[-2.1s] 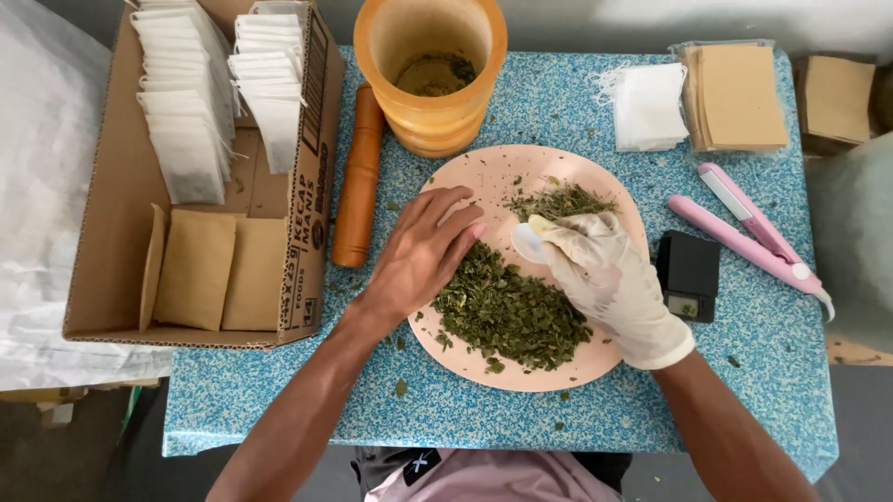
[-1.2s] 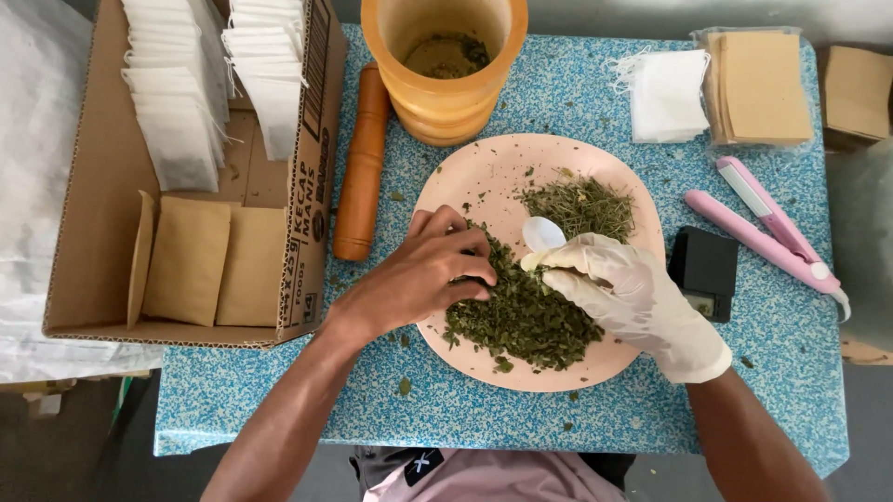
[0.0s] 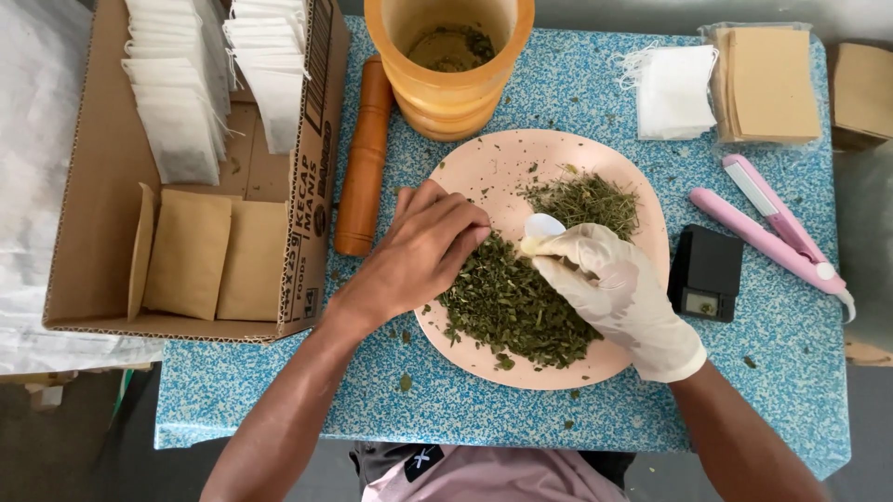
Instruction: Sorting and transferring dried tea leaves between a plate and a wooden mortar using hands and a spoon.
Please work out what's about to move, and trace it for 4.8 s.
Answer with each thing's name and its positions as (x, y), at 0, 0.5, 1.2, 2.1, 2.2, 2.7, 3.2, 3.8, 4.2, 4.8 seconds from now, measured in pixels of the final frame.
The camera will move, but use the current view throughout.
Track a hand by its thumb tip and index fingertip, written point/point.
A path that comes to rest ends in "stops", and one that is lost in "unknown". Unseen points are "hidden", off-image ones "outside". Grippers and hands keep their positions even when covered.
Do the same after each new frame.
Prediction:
left hand: (481, 237)/(488, 246) (481, 258)/(492, 253) (477, 260)/(477, 272) (493, 269)/(499, 275) (492, 267)/(499, 273) (484, 266)/(492, 262) (480, 264)/(483, 272) (481, 254)/(482, 259) (475, 207)/(473, 188) (454, 206)/(436, 154)
right hand: (542, 268)/(539, 249) (523, 273)/(522, 259) (521, 316)/(507, 279) (551, 281)/(551, 258) (550, 281)/(552, 259) (537, 287)/(531, 259) (518, 280)/(511, 256) (500, 288)/(499, 270) (552, 321)/(527, 275) (658, 244)/(660, 205)

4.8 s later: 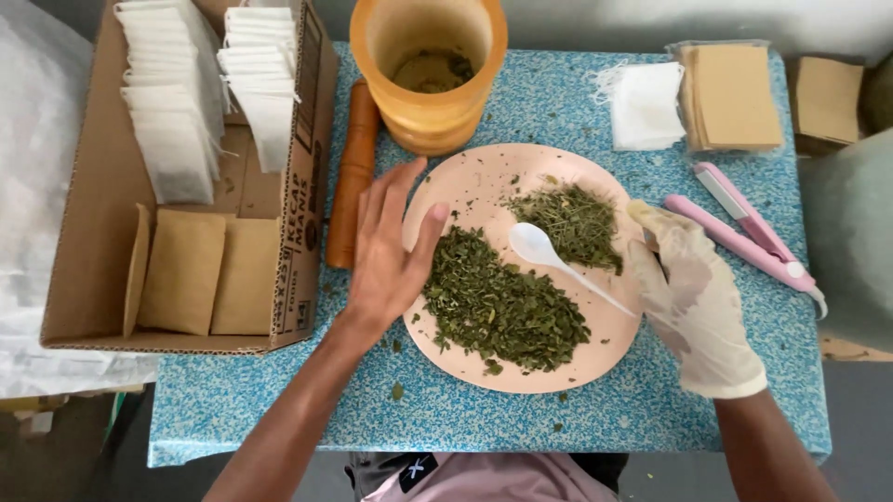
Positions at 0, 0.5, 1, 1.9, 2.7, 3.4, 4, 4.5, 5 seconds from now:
wooden mortar: (428, 70) (428, 70) (428, 70) (404, 85) stops
pinch of dried tea leaves: hidden hidden hidden hidden (537, 278) (449, 70) hidden hidden hidden
pinch of dried tea leaves: hidden hidden hidden hidden hidden hidden hidden (493, 257) (533, 206)
left hand: (439, 211)/(422, 163) (459, 227)/(463, 189) (471, 107)/(427, 47) (435, 146)/(402, 118) (447, 162)/(432, 109) (423, 175)/(388, 110) (414, 180)/(390, 114) (416, 186)/(401, 106) (419, 191)/(399, 117)
right hand: (635, 245)/(636, 209) (633, 216)/(627, 194) (628, 202)/(636, 179) (630, 201)/(633, 181) (548, 302)/(541, 266) (444, 79)/(446, 40) (479, 216)/(468, 208) (503, 260)/(494, 245) (543, 209)/(535, 184)

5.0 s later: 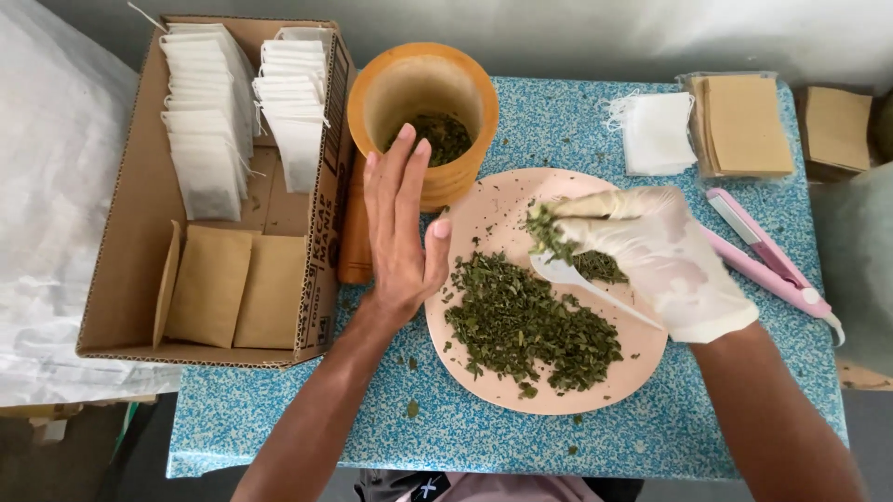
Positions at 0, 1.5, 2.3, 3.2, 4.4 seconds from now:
left hand: (441, 218)/(423, 149) (449, 190)/(435, 136) (449, 190)/(438, 139) (488, 226)/(489, 195) (506, 295)/(511, 296)
right hand: (558, 234)/(550, 210) (500, 318)/(474, 281) (542, 252)/(530, 230) (547, 253)/(550, 265) (570, 315)/(556, 297)

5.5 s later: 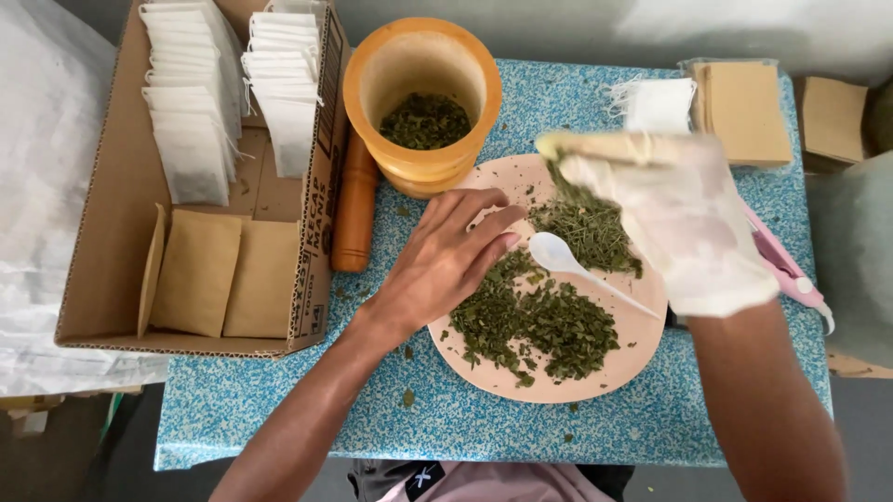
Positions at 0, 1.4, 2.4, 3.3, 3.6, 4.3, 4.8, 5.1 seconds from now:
left hand: (510, 241)/(519, 215) (449, 219)/(504, 194) (452, 214)/(498, 188) (430, 230)/(478, 189) (436, 218)/(488, 191) (444, 211)/(494, 191) stops
right hand: (562, 171)/(554, 145) (500, 286)/(483, 284) (521, 275)/(500, 250) (515, 167)/(510, 177) (482, 272)/(467, 253) (464, 305)/(456, 257) (482, 328)/(472, 286) (498, 322)/(485, 277)

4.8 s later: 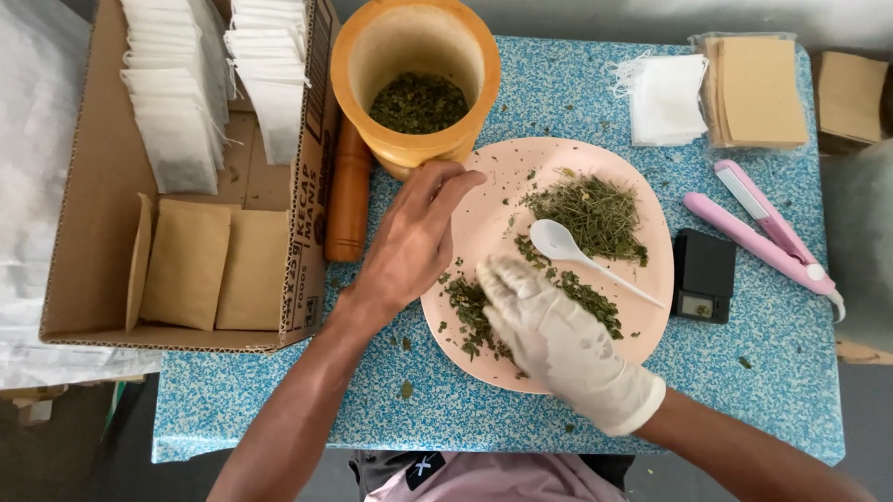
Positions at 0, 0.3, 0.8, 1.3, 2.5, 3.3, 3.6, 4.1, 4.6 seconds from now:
left hand: (437, 199)/(488, 178) (437, 202)/(491, 181) (439, 203)/(490, 182) (442, 201)/(492, 185) (435, 200)/(478, 198) (435, 212)/(475, 199) (438, 210)/(477, 199) stops
right hand: (479, 320)/(469, 276) (495, 314)/(482, 267) (526, 336)/(460, 304) (537, 231)/(526, 212) (470, 343)/(448, 295) (609, 365)/(575, 322) (593, 353)/(582, 294) (561, 360)/(536, 317) (560, 324)/(570, 329)

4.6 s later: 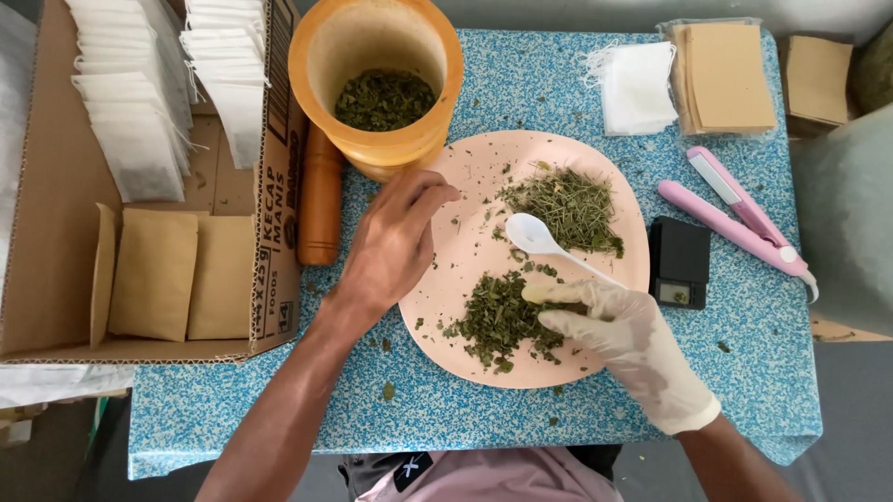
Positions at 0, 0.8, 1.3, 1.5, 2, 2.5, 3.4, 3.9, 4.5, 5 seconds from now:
pinch of dried tea leaves: (555, 310) (545, 277) (555, 270) (574, 263) (571, 256) (391, 57) hidden hidden hidden hidden
pinch of dried tea leaves: hidden hidden hidden hidden hidden hidden hidden (534, 289) (517, 179) hidden
left hand: (416, 209)/(456, 199) (518, 285)/(526, 276) (491, 229)/(499, 225) (508, 206)/(517, 200) (487, 194)/(512, 171) (446, 211)/(459, 186) (443, 204)/(462, 192) (442, 205)/(459, 195) (441, 211)/(458, 193) (448, 216)/(455, 193)
right hand: (538, 318)/(549, 323) (517, 282)/(520, 268) (544, 277)/(552, 262) (565, 266)/(570, 246) (568, 258)/(566, 233) (391, 76)/(383, 27) (511, 322)/(505, 294) (518, 299)/(516, 273) (529, 168)/(507, 167) (377, 62)/(380, 17)

